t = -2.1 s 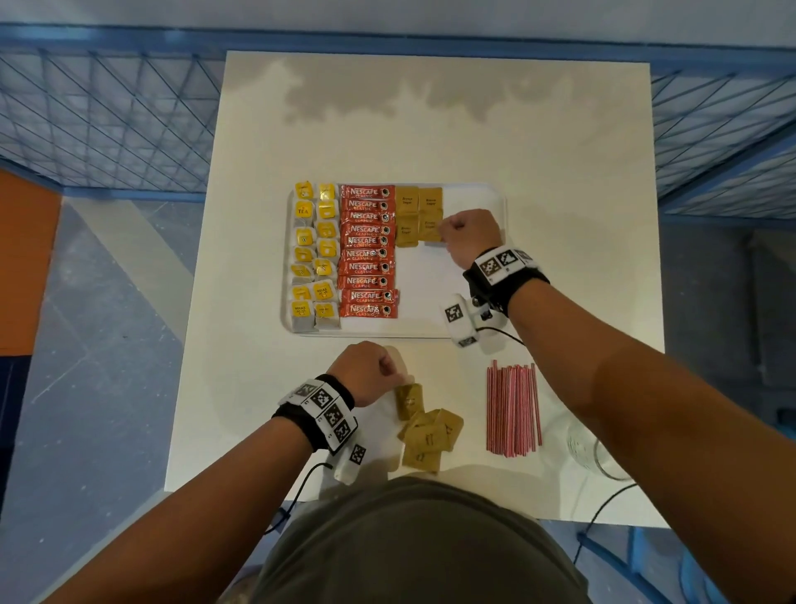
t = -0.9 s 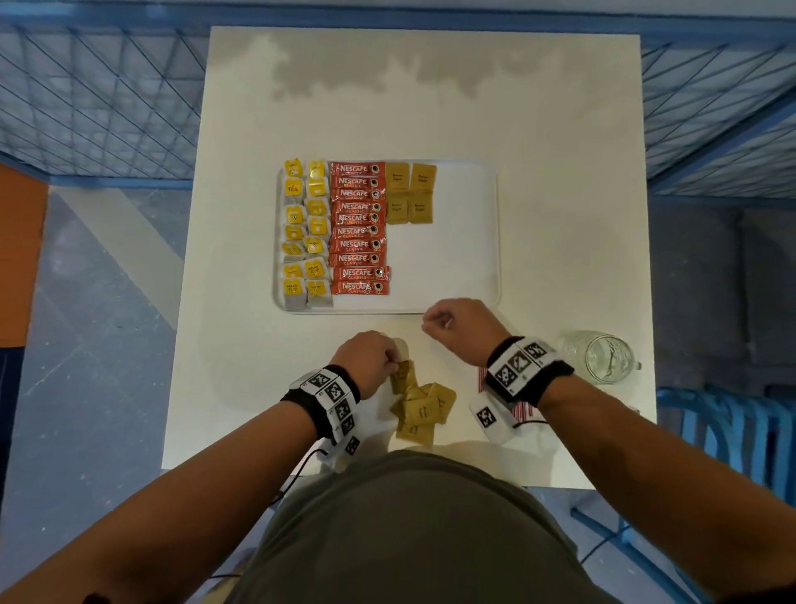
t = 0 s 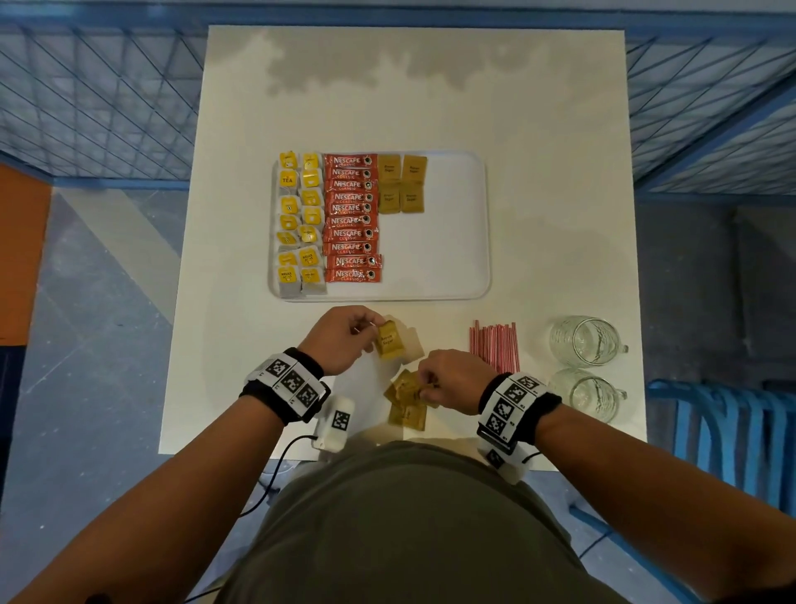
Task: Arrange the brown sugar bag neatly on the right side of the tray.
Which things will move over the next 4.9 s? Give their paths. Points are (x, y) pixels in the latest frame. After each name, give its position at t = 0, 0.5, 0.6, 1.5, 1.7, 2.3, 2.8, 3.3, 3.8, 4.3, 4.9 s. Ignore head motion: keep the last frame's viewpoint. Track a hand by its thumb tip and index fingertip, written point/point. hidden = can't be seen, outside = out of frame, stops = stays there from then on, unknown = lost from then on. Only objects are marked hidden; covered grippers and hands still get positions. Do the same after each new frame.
brown sugar packet: (389, 339) (385, 307) (384, 297) (388, 230) stops
brown sugar packet: (410, 389) (412, 339) (413, 325) (412, 229) (411, 228) stops
brown sugar packet: hidden hidden hidden (401, 388) (401, 388) (401, 388) (401, 388) (401, 388) (406, 385) (403, 381) (380, 323)
brown sugar packet: (433, 387) (433, 387) (433, 387) (433, 387) (433, 387) (433, 387) (433, 387) (433, 387) (426, 386) (424, 386) (415, 321)
left hand: (372, 330)/(381, 327) (375, 297)/(385, 295) (377, 284)/(384, 283) (381, 218)/(383, 219) (379, 211)/(384, 214) (383, 212)/(381, 211) (383, 279)/(381, 270) (399, 375)/(401, 353) (403, 394)/(413, 370) (396, 380)/(395, 376) (374, 319)/(377, 320)
right hand: (420, 393)/(426, 388) (424, 339)/(421, 336) (424, 322)/(419, 321) (414, 211)/(411, 214) (410, 210)/(409, 212) (409, 208)/(413, 206) (424, 261)/(426, 253) (427, 371)/(430, 350) (424, 391)/(439, 381) (429, 389)/(442, 381) (416, 319)/(411, 316)

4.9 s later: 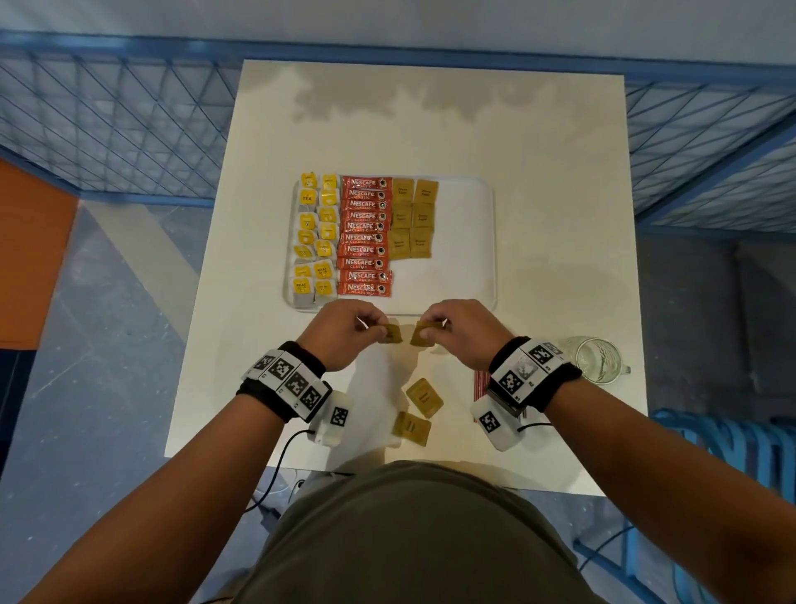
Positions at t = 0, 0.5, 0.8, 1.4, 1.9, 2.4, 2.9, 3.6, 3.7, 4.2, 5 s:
brown sugar packet: (389, 334) (388, 295) (397, 279) (399, 275) (401, 274) (403, 275) (401, 271) stops
brown sugar packet: (423, 334) (423, 282) (424, 275) (421, 273) (423, 275) (424, 275) (425, 271) stops
brown sugar packet: (412, 428) (412, 428) (412, 428) (412, 428) (412, 428) (412, 428) (412, 428) (412, 428) (412, 428) (411, 424) (402, 402)
left hand: (383, 330)/(387, 331) (382, 286)/(386, 283) (391, 270)/(392, 269) (394, 259)/(391, 259) (398, 255)/(396, 237) (401, 254)/(398, 236) (396, 283)/(395, 276) (404, 400)/(403, 383) (409, 413)/(404, 391) (412, 422)/(406, 404) (390, 405)/(388, 400)
right hand: (423, 331)/(419, 329) (422, 274)/(418, 273) (421, 265)/(419, 265) (418, 256)/(421, 249) (424, 253)/(421, 237) (425, 253)/(424, 238) (421, 272)/(419, 260) (424, 385)/(416, 359) (426, 392)/(415, 366) (429, 400)/(418, 383) (428, 393)/(429, 397)

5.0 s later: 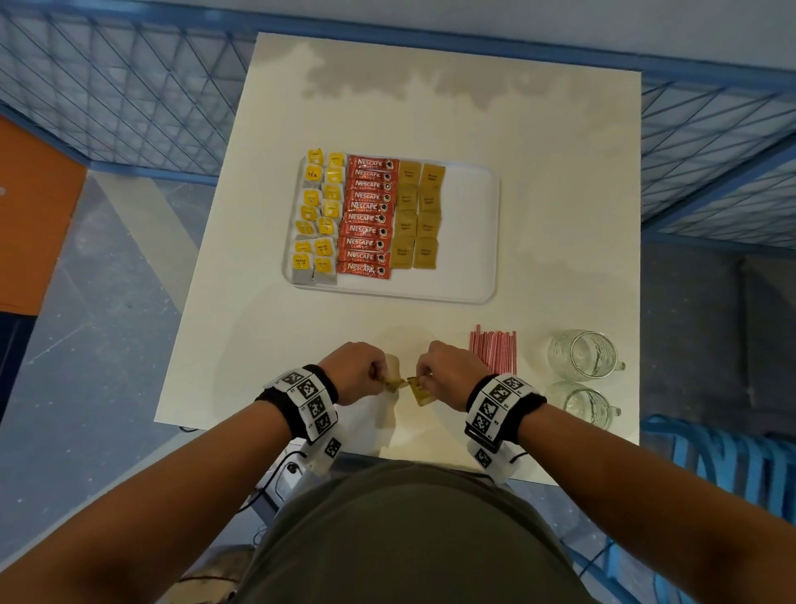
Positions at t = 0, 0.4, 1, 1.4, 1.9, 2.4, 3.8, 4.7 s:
brown sugar packet: (393, 384) (383, 354) (381, 309) (390, 275) (391, 268) (398, 274) (398, 285) (398, 285)
brown sugar packet: (420, 391) (422, 370) (415, 301) (424, 262) (420, 270) (422, 278) (419, 286) (419, 286)
left hand: (381, 385)/(379, 380) (383, 345)/(383, 348) (378, 300)/(384, 297) (388, 267)/(383, 268) (389, 260)/(387, 264) (394, 265)/(393, 265) (372, 290)/(373, 295) (365, 296)/(366, 298)
right hand: (420, 376)/(421, 380) (416, 362)/(421, 360) (418, 293)/(415, 292) (425, 254)/(427, 254) (421, 261)/(424, 264) (421, 270)/(432, 267) (435, 296)/(433, 300) (428, 300)/(429, 303)

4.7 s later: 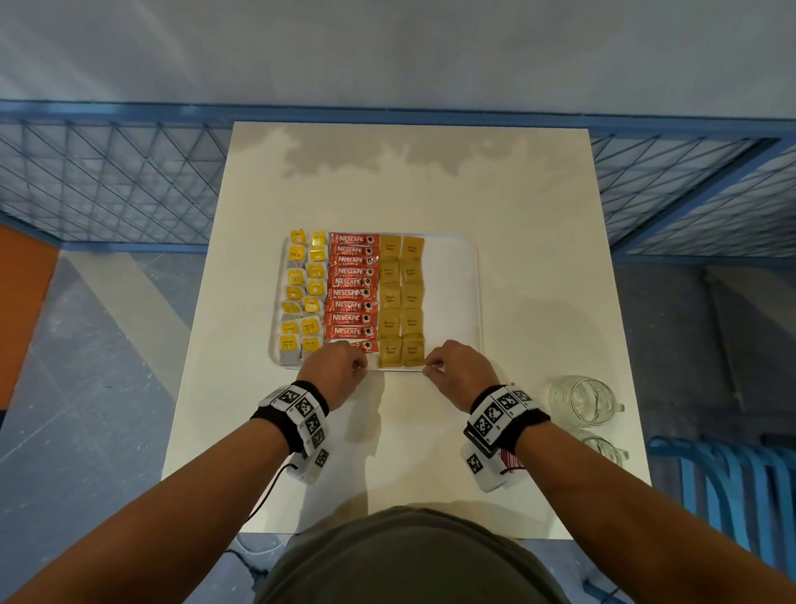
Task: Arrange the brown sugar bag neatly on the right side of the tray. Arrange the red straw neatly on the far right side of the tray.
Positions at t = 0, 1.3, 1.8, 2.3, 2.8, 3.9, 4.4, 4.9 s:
large bundle of red straws: (510, 461) (488, 431) (476, 438) (472, 439) (470, 438) (465, 433) stops
red straw: hidden hidden hidden hidden hidden (477, 289) (447, 257) (439, 251)
small bunch of red straws: hidden hidden hidden hidden hidden (420, 345) (416, 309) (409, 295)
left hand: (363, 366)/(363, 368) (472, 418)/(467, 413) (462, 425)/(456, 428) (459, 422)/(455, 434) (451, 415)/(446, 427) (417, 326)/(413, 338) (418, 289)/(416, 300) (410, 276)/(411, 284)
right hand: (426, 364)/(427, 366) (491, 430)/(501, 411) (477, 431)/(478, 420) (474, 431)/(473, 426) (480, 427)/(479, 431) (446, 277)/(444, 275) (425, 264)/(432, 270) (423, 263)/(431, 273)

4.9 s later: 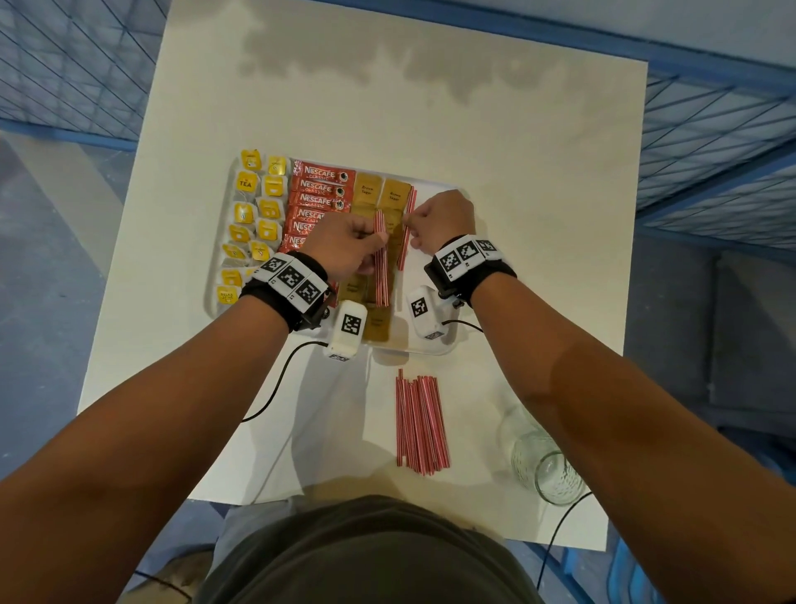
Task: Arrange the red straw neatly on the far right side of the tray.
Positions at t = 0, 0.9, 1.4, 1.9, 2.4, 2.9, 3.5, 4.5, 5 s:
small bunch of red straws: (381, 259) (389, 274) (395, 258) (403, 263) (418, 224) stops
left hand: (385, 235)/(385, 246) (397, 249)/(401, 260) (399, 259)/(404, 271) (403, 286)/(402, 297) (410, 385)/(380, 405) (419, 393)/(398, 393) (408, 389)/(390, 407) (412, 393)/(385, 407) (406, 392)/(391, 401)
right hand: (407, 218)/(413, 233) (401, 223)/(400, 237) (406, 214)/(410, 234) (401, 229)/(417, 251) (425, 201)/(434, 223) (422, 203)/(438, 208) (420, 204)/(445, 207) (421, 270)/(429, 295) (433, 319)/(440, 340)

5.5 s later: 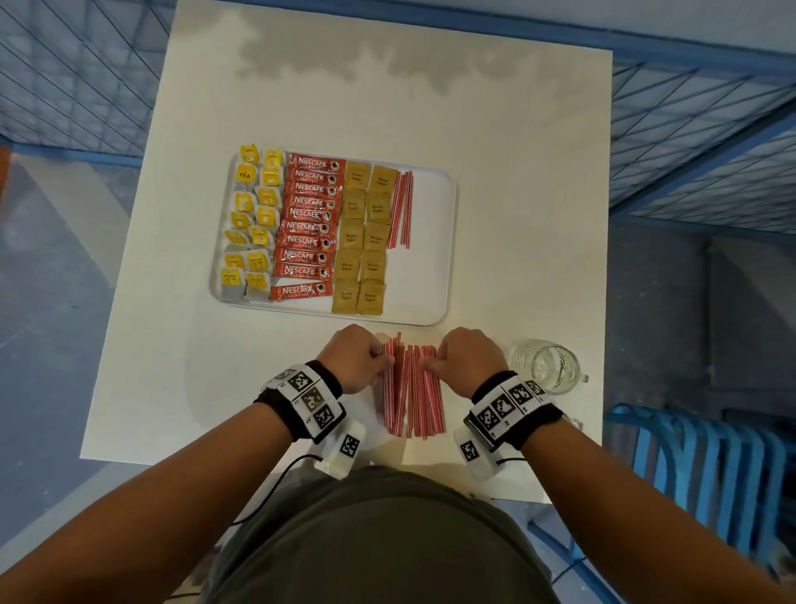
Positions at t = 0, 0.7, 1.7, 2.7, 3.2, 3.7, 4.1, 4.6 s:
red straw: hidden (432, 389) (415, 211) stops
small bunch of red straws: (392, 387) (388, 383) (377, 314) (376, 324) (381, 344) (397, 301) (410, 255) (420, 203)
left hand: (393, 357)/(379, 377) (391, 355)/(379, 372) (380, 286)/(381, 302) (384, 288)/(392, 300) (396, 315)/(398, 326) (392, 315)/(404, 315) (410, 277)/(413, 282) (404, 239)/(400, 217)
right hand: (420, 357)/(451, 374) (431, 362)/(450, 385) (426, 186)/(432, 197) (385, 271)/(387, 283) (390, 293)/(392, 306) (407, 266)/(411, 286) (414, 229)/(419, 252) (425, 183)/(431, 202)

